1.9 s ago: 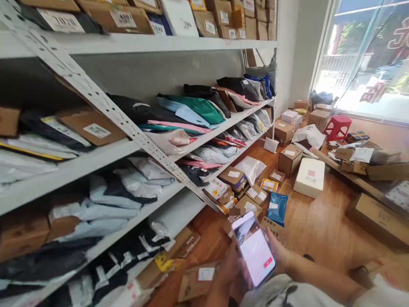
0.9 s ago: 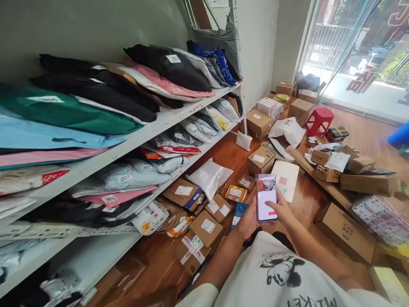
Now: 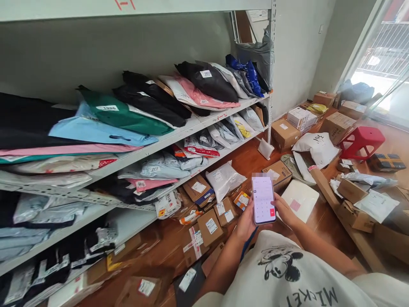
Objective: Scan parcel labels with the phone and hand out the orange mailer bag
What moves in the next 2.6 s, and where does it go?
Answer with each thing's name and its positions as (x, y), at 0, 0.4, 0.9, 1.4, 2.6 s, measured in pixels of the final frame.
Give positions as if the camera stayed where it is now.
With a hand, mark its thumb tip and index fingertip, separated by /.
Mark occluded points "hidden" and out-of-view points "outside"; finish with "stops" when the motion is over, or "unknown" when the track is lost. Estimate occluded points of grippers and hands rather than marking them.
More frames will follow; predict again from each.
smartphone: (263, 199) (266, 196) (268, 195) (268, 197) (272, 185)
left hand: (256, 199)/(258, 191) (263, 204)/(256, 189) (268, 217)/(259, 187) (264, 212)/(261, 188) (263, 179)/(269, 179)
right hand: (270, 204)/(264, 197) (268, 204)/(266, 193) (274, 202)/(268, 192) (272, 208)/(267, 194) (280, 173)/(265, 180)

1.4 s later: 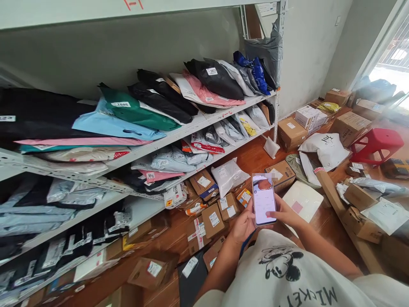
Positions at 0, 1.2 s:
smartphone: (264, 200) (269, 187)
left hand: (257, 215)/(258, 189) (260, 180)/(268, 181)
right hand: (266, 212)/(263, 196) (279, 175)/(263, 181)

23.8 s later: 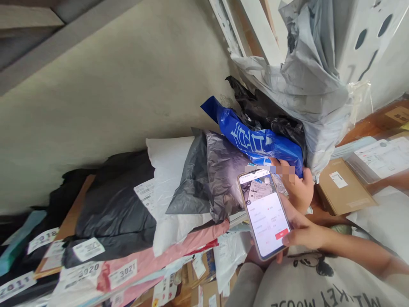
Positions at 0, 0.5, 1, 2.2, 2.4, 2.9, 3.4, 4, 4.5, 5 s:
smartphone: (265, 213) (246, 260) (256, 246) (265, 218) (266, 219) (267, 220) (269, 220) (275, 210) (276, 221) (291, 220)
blue plastic mailer bag: hidden (242, 172) hidden (225, 181) (225, 181) (224, 182) (223, 183) (224, 185) (225, 185) (224, 197)
black plastic mailer bag: (268, 115) (268, 115) (268, 115) (268, 115) (268, 115) (268, 115) (268, 115) (268, 115) (268, 115) (237, 159)
right hand: (277, 245)/(260, 191) outside/(232, 238) outside/(240, 231) (278, 243)/(259, 196) (278, 245)/(259, 197) (280, 254)/(260, 195) (286, 260)/(263, 198) (281, 233)/(269, 190) (291, 264)/(268, 197) (315, 276)/(285, 193)

